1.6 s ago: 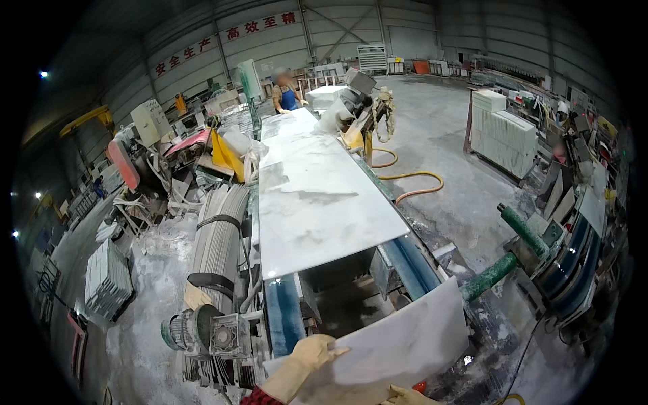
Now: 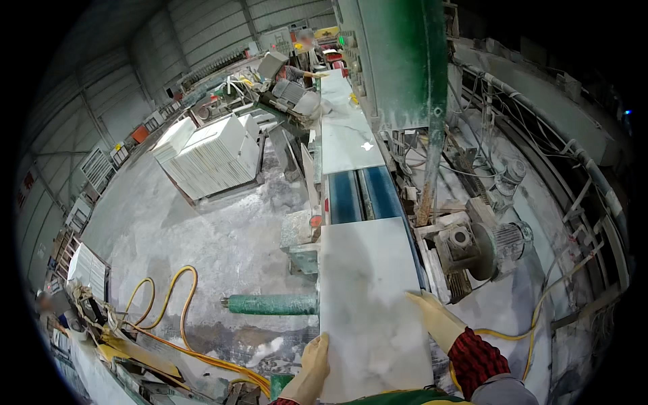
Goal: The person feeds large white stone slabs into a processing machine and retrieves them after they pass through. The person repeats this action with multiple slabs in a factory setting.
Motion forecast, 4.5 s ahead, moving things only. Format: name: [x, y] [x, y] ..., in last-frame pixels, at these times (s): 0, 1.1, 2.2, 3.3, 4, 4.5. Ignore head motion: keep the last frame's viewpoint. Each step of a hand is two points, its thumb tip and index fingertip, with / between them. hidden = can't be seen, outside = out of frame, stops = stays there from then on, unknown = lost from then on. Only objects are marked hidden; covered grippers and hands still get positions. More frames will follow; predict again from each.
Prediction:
white marble slab: [370, 304] [360, 182] [324, 178] hidden hidden hidden
left hand: [325, 332]/[329, 336] [342, 321]/[350, 328] [343, 286]/[353, 299] outside unknown
right hand: [415, 314]/[410, 297] [418, 314]/[406, 325] [413, 272]/[405, 291] [321, 401]/outside outside outside

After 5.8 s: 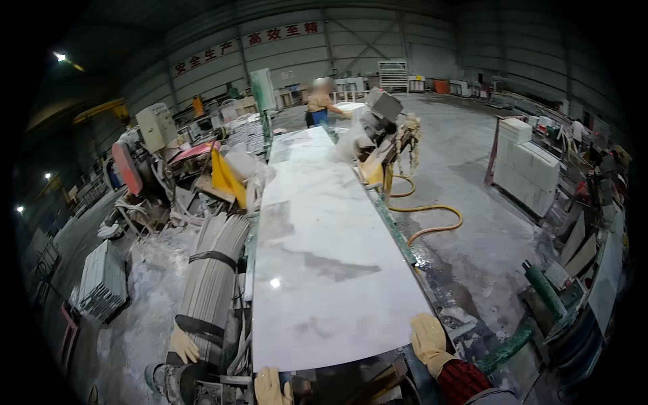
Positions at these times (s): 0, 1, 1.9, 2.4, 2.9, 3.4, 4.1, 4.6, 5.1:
white marble slab: [339, 315] [333, 320] [331, 324] [332, 324] [333, 325] [333, 327] stops
left hand: [287, 383]/[271, 368] [285, 389]/[270, 374] [286, 392]/[270, 377] [286, 393]/[271, 378] [286, 395]/[271, 380] [286, 396]/[271, 381] [286, 398]/[271, 384] stops
right hand: [412, 336]/[412, 322] [413, 337]/[412, 324] [414, 340]/[412, 327] [414, 342]/[414, 328] [415, 343]/[414, 329] [415, 345]/[415, 331] stops

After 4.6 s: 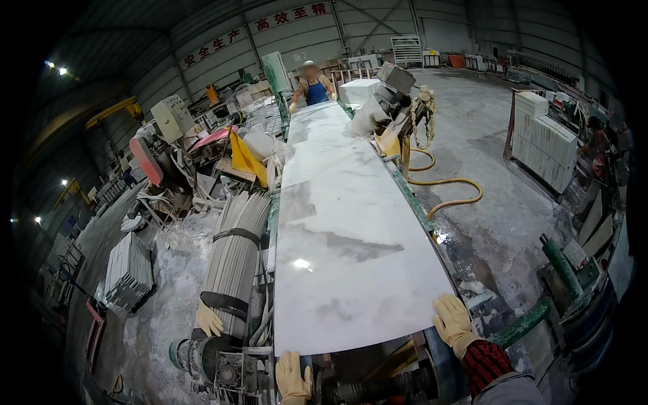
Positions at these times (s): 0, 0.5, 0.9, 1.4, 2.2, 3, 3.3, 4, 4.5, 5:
white marble slab: [357, 298] [358, 299] [359, 301] [359, 302] [359, 306] [360, 309] [360, 310] [360, 312] stops
left hand: [308, 369]/[294, 355] [308, 371]/[295, 356] [309, 372]/[296, 357] [309, 374]/[296, 359] [309, 376]/[296, 362] [310, 378]/[297, 365] [309, 380]/[297, 365] [307, 382]/[296, 368] [307, 383]/[296, 368] [307, 387]/[297, 372]
right hand: [438, 317]/[438, 303] [438, 319]/[438, 304] [439, 320]/[439, 306] [438, 322]/[439, 308] [440, 324]/[440, 310] [440, 327]/[440, 312] [441, 328]/[441, 313] [442, 330]/[443, 316] [443, 332]/[443, 319] [444, 334]/[444, 321]

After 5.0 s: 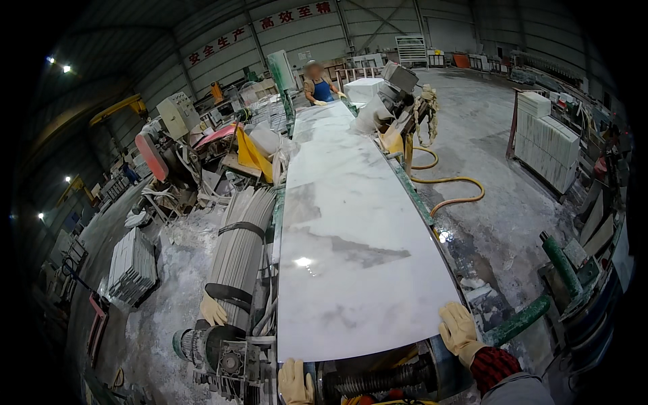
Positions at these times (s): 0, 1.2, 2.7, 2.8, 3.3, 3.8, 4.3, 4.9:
white marble slab: [362, 306] [355, 307] [356, 313] [356, 313] [359, 312] [365, 325] [362, 323] [382, 382]
left hand: [308, 378]/[299, 363] [314, 377]/[303, 365] [316, 383]/[305, 371] [316, 383]/[305, 371] [315, 383]/[304, 371] [313, 394]/[303, 383] [304, 397]/[297, 383] [356, 365]/[352, 340]
right hand: [443, 326]/[444, 312] [447, 327]/[448, 313] [448, 332]/[450, 317] [448, 332]/[450, 317] [449, 332]/[448, 317] [404, 378]/[396, 367] [392, 345]/[388, 343] outside

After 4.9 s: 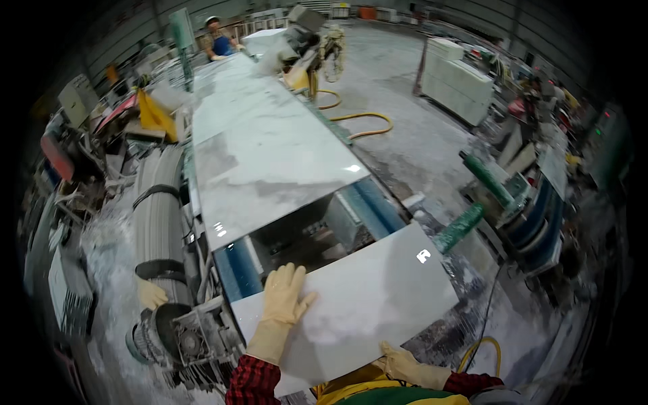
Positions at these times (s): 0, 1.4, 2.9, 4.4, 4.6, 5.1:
white marble slab: [349, 309] [541, 220] [562, 192] stops
left hand: [316, 298]/[302, 272] [494, 224]/[489, 232] [510, 219]/[504, 228] [516, 214]/[514, 227] [482, 226]/[481, 239] [416, 322]/[416, 322]
right hand: [383, 344]/[376, 344] [549, 241]/[544, 235] [546, 255]/[545, 251] [532, 240]/[523, 252] [512, 242]/[507, 255] [471, 269]/[470, 286]

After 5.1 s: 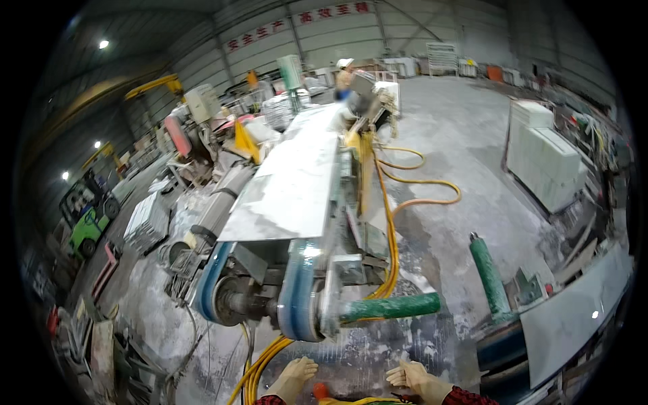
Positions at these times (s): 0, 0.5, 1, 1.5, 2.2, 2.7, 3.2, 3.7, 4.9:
left hand: [305, 357]/[313, 362] [241, 347]/[249, 350] [220, 318]/[226, 320] [214, 291]/[212, 289] [233, 277]/[231, 267] [231, 275]/[229, 265] [234, 277]/[232, 267] [231, 276]/[230, 267] [228, 278]/[226, 270]
right hand: [400, 360]/[387, 375] [313, 319]/[308, 333] [315, 257]/[317, 252] [314, 260]/[316, 248] [329, 250]/[335, 238] [328, 248]/[335, 239] [332, 250]/[336, 241] [323, 249]/[329, 241] [330, 254]/[334, 243]

